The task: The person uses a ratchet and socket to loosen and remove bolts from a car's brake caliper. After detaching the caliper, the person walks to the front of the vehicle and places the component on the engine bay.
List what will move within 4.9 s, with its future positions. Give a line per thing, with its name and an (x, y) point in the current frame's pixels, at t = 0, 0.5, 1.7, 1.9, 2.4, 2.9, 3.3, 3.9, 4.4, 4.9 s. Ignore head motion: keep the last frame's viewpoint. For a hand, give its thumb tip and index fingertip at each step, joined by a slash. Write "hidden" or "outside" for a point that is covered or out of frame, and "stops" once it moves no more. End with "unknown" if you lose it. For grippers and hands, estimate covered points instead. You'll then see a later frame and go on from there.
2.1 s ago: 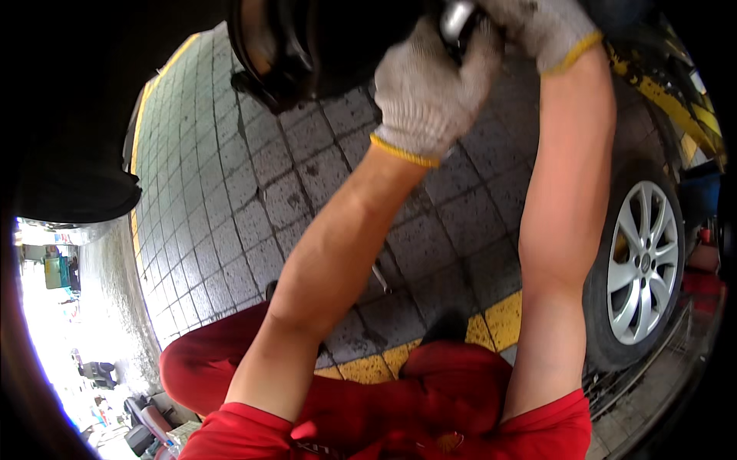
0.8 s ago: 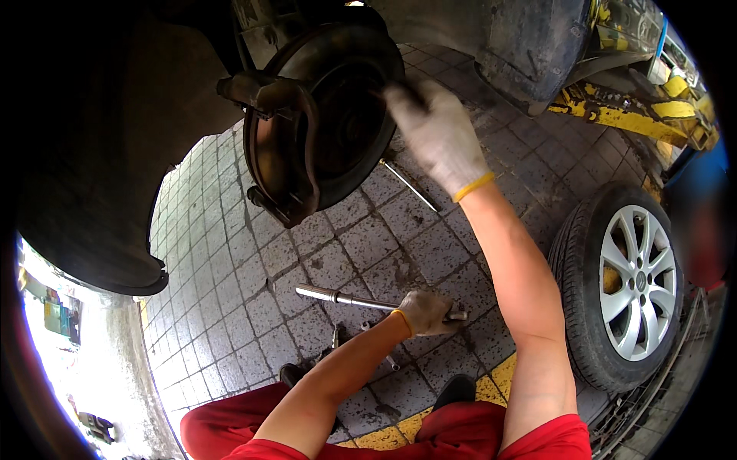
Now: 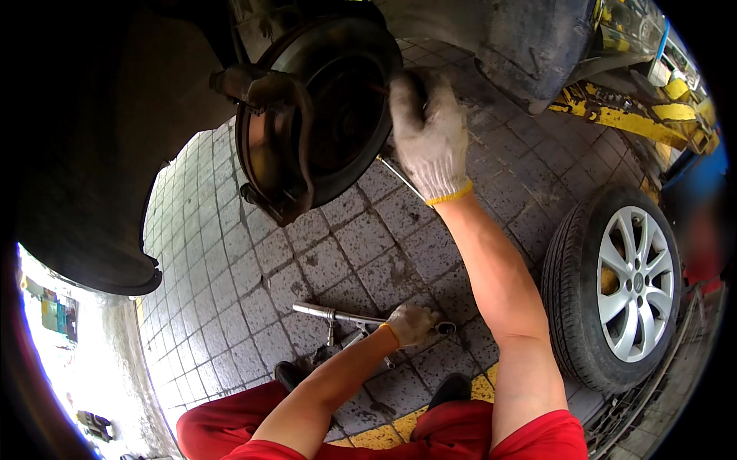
chrome socket with long screwdriver bit: (386, 91) (376, 95) (401, 101) (396, 100) (415, 109) (409, 104) hidden hidden hidden hidden
left hand: (437, 334)/(430, 317) (358, 113)/(381, 106) (378, 91)/(401, 89) (375, 81)/(405, 81) (384, 85)/(407, 81) (379, 91)/(402, 88) (381, 88)/(410, 70) (391, 87)/(416, 69) (373, 97)/(403, 78) (365, 92)/(388, 80)
right hand: (392, 86)/(406, 81) (399, 115)/(396, 95) (415, 112)/(419, 93) (410, 116)/(407, 95) (413, 114)/(420, 94) (419, 105)/(424, 83) (377, 69)/(391, 63) (367, 72)/(398, 68) (370, 77)/(380, 75) (349, 82)/(353, 79)

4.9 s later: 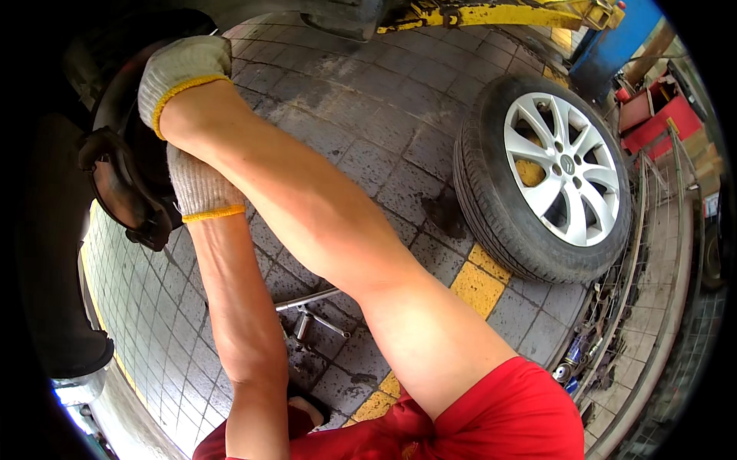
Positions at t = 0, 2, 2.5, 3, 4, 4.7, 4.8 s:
long chrome ratchet wrench: (288, 305) (288, 305) (288, 305) (288, 305) (306, 300) (247, 284) (244, 288)
chrome socket with long screwdriver bit: hidden (297, 249) (248, 193) (221, 177) (224, 158) (219, 163) (216, 166)
left hand: (179, 101)/(200, 78) (300, 243)/(308, 248) (227, 187)/(245, 182) (199, 168)/(219, 163) (199, 159)/(211, 155) (196, 158)/(206, 168) (196, 158)/(204, 170)
right hand: (167, 99)/(173, 94) (419, 20)/(428, 15) (264, 170)/(262, 187) (236, 188)/(229, 175) (383, 288)/(372, 265) (243, 266)/(255, 251) (239, 261)/(251, 249)

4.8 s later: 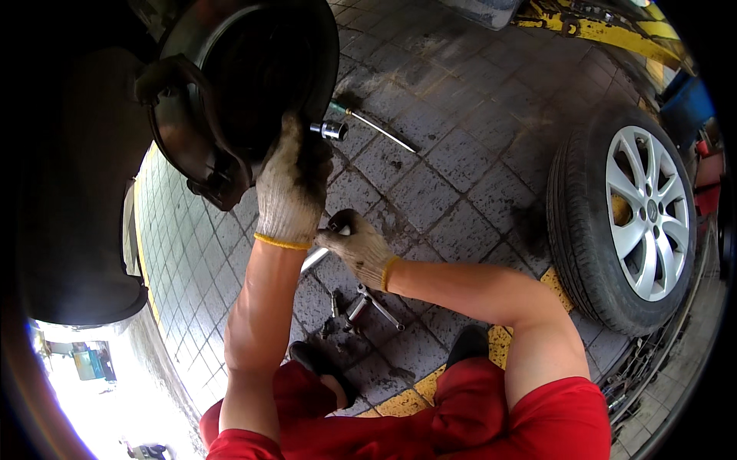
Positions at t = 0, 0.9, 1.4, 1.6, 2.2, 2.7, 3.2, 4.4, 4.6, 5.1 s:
long chrome ratchet wrench: (311, 260) (352, 218) (327, 210) (326, 214) (344, 253) (309, 284) (320, 272) (304, 267) (321, 272) (305, 261)
chrome socket with long screwdriver bit: (317, 127) (328, 114) (322, 114) (330, 108) (314, 121) (327, 125) (326, 128) (318, 126) (322, 126) (315, 127)
left hand: (293, 113)/(301, 128) (301, 109)/(328, 108) (298, 109)/(322, 110) (311, 113)/(340, 116) (345, 309)/(344, 307) (262, 378)/(280, 367) (286, 364)/(298, 357) (281, 367)/(276, 360) (310, 354)/(301, 343) (205, 138)/(178, 128)
right hand: (317, 233)/(330, 221) (356, 94)/(358, 96) (340, 94)/(346, 92) (338, 94)/(352, 89) (339, 96)/(348, 104) (359, 96)/(355, 127) (362, 89)/(348, 120) (387, 104)/(320, 105) (381, 94)/(320, 103) (367, 94)/(346, 139)

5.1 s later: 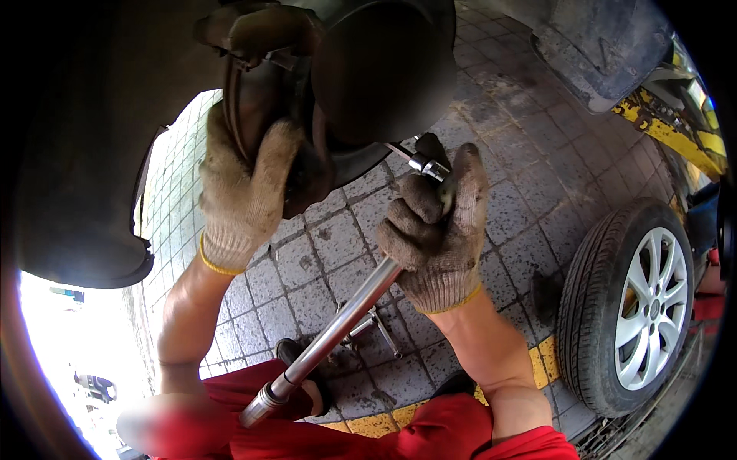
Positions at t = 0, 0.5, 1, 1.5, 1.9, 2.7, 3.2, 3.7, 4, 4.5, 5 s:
long chrome ratchet wrench: (363, 299) (383, 286) (389, 312) (380, 274) (375, 300) (365, 330) (293, 364) (316, 354) (342, 335) (357, 324) (363, 311)
chrome socket with long screwdriver bit: (415, 160) (419, 159) (427, 154) (418, 163) (418, 158) (411, 151) (350, 202) (367, 183) (400, 164) (425, 160) (426, 153)
left hand: (280, 123)/(244, 95) (278, 121)/(260, 85) (301, 112)/(286, 85) (281, 128)/(262, 85) (286, 124)/(262, 97) (312, 142)/(291, 84) (313, 141)/(290, 67) (316, 144)/(301, 73) (317, 141)/(302, 70) (323, 137)/(303, 75) (318, 116)/(300, 73)
right hand: (479, 146)/(446, 188) (461, 151)/(422, 148) (491, 139)/(442, 156) (474, 164)/(432, 170) (451, 171)/(414, 185) (320, 337)/(328, 338) (289, 359)/(316, 318) (287, 334)/(305, 336) (312, 331)/(326, 333) (325, 326)/(338, 325) (327, 323)/(340, 320)

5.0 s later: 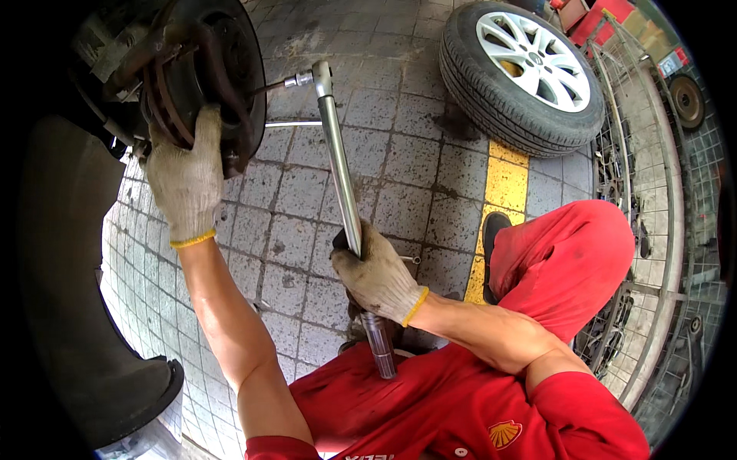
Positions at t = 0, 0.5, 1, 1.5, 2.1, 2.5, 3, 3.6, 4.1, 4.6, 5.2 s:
long chrome ratchet wrench: (350, 219) (358, 192) (334, 212) (334, 170) (327, 159) (326, 158) (325, 160) (334, 149) (328, 92) (324, 102) (377, 152)
chrome socket with long screwdriver bit: (286, 83) (293, 71) (290, 79) (289, 87) (283, 93) (282, 92) (283, 89) (279, 90) (275, 92) (274, 97) (277, 89)
left hand: (209, 102)/(172, 110) (217, 97)/(166, 99) (212, 100)/(181, 108) (228, 178)/(168, 160) (348, 200)/(338, 214) (348, 203)/(339, 219) (349, 203)/(339, 220) (344, 165)/(334, 187) (337, 99)/(304, 112) (329, 100)/(316, 132) (391, 142)/(375, 161)
right hand: (338, 254)/(344, 246) (351, 211)/(355, 200) (312, 146)/(327, 153) (301, 129)/(308, 141) (295, 73)/(292, 92) (293, 89)/(293, 84) (290, 86)/(288, 87) (303, 75)/(296, 72) (297, 98)/(285, 87) (284, 86)/(282, 93) (283, 90)/(285, 80)

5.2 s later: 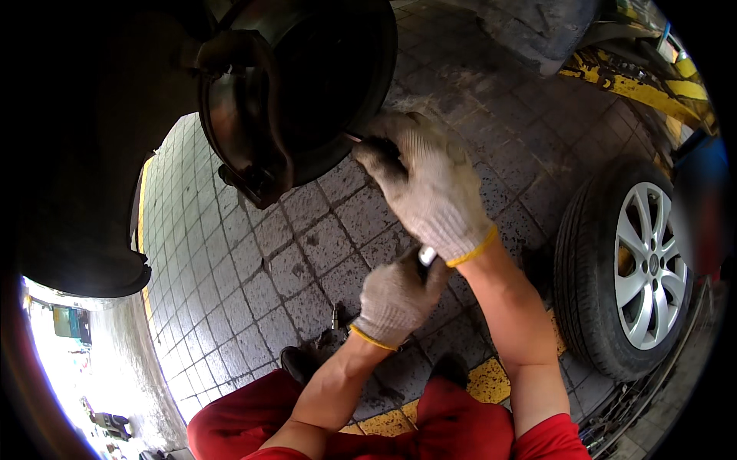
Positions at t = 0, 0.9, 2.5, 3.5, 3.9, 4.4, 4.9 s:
long chrome ratchet wrench: (417, 267) hidden (411, 364) stops
chrome socket with long screwdriver bit: (359, 141) (376, 143) (384, 146) (369, 139) (377, 143) (369, 171) (384, 194)
left hand: (445, 261)/(423, 261) (460, 325)/(452, 312) (348, 135)/(362, 124) (355, 128)/(372, 120) (354, 133)/(365, 124) (338, 148)/(351, 143) (384, 175)/(395, 166)
right hand: (361, 149)/(377, 135) (364, 144)/(373, 131) (386, 158)/(393, 139) (385, 164)/(387, 134) (393, 168)/(385, 145) (339, 117)/(364, 111) (395, 157)/(393, 144)

